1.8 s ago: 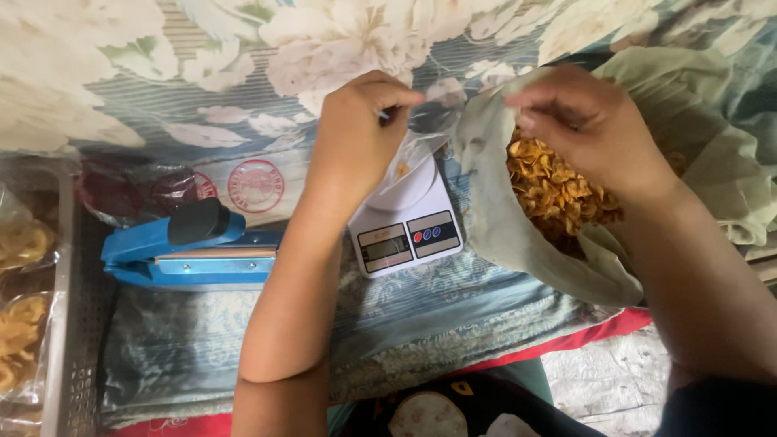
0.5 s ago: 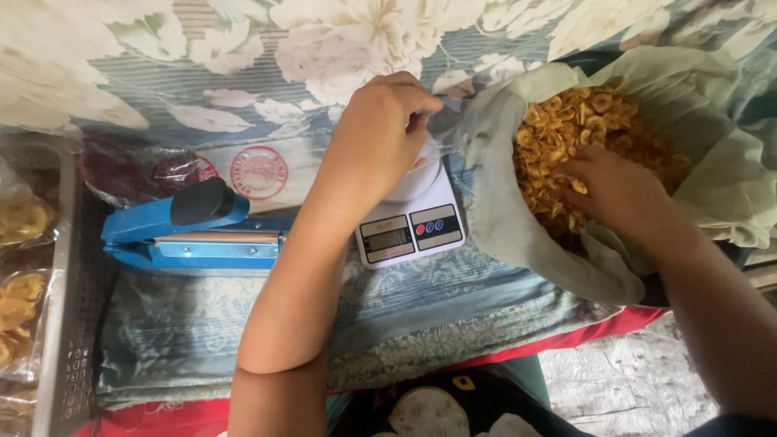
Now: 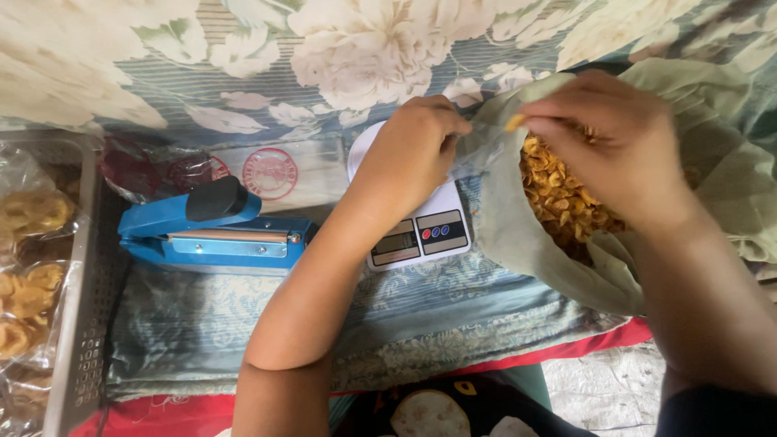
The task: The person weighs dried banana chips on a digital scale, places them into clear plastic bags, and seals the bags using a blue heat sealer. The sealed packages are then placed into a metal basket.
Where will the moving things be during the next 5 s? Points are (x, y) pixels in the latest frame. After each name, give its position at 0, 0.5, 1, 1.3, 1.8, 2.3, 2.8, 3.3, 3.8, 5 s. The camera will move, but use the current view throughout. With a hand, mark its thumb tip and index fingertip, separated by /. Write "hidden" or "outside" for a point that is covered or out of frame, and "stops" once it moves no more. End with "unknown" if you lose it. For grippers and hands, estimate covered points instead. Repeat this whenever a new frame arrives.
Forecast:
clear plastic bag: (467, 148) (450, 144) (464, 142) (448, 141) (455, 140) (446, 140) (450, 142) (464, 140) (460, 144) (457, 141)
dried banana chip: hidden hidden hidden hidden hidden hidden (558, 160) (458, 146) hidden hidden
left hand: (451, 138)/(467, 128) (433, 122)/(447, 111) (441, 131)/(456, 119) (429, 122)/(444, 109) (437, 130)/(452, 118) (425, 124)/(441, 108) (430, 128)/(445, 114) (438, 134)/(454, 122) (437, 133)/(454, 120) (434, 129)/(454, 115)
right hand: (530, 126)/(529, 110) (555, 167)/(567, 161) (505, 124)/(498, 104) (553, 141)/(552, 135) (565, 128)/(567, 118) (532, 128)/(536, 116) (555, 162)/(559, 157) (515, 111)/(514, 94) (549, 158)/(546, 147) (581, 111)/(585, 103)

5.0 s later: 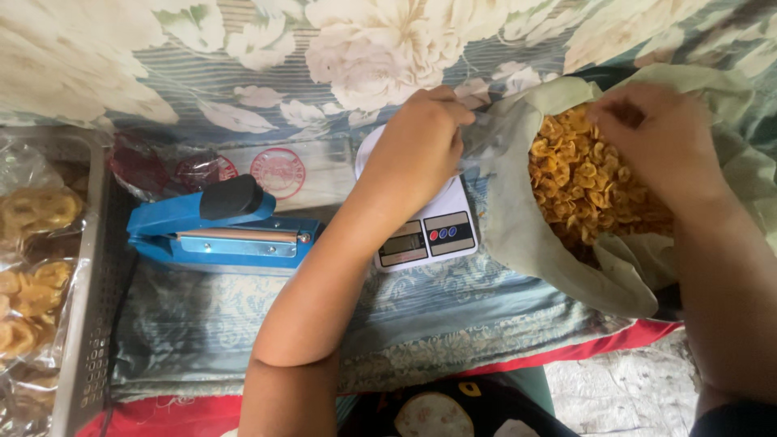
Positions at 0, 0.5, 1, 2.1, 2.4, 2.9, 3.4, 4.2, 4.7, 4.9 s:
dried banana chip: hidden hidden hidden hidden hidden (574, 134) (509, 106) hidden hidden hidden
dried banana chip: hidden hidden hidden hidden hidden hidden hidden (567, 155) (502, 115) hidden
left hand: (452, 134)/(472, 120) (449, 128)/(465, 114) (454, 133)/(471, 118) (462, 145)/(479, 129) (454, 140)/(470, 121) (453, 131)/(471, 118) (455, 136)/(474, 120) (441, 122)/(457, 109) (450, 130)/(468, 115) (444, 125)/(460, 110)
right hand: (595, 119)/(600, 112) (567, 108)/(566, 97) (589, 132)/(590, 124) (579, 124)/(571, 107) (556, 110)/(545, 93) (582, 141)/(577, 131) (533, 110)/(518, 93) (576, 164)/(567, 152) (530, 126)/(514, 100) (564, 115)/(562, 102)

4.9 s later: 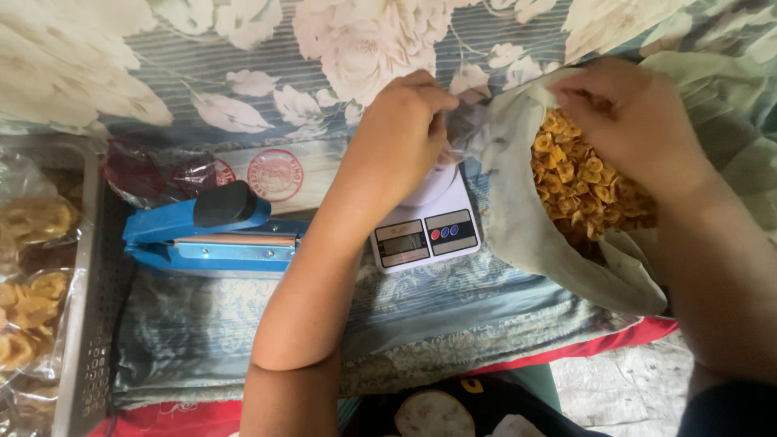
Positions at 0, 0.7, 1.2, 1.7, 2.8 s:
left hand: (436, 119)/(452, 103) (450, 127)/(468, 114) (436, 117)/(453, 103) (443, 118)/(459, 105) (439, 119)/(454, 103)
right hand: (559, 105)/(556, 91) (556, 108)/(557, 93) (590, 162)/(606, 133) (630, 128)/(629, 109) (602, 120)/(608, 109)

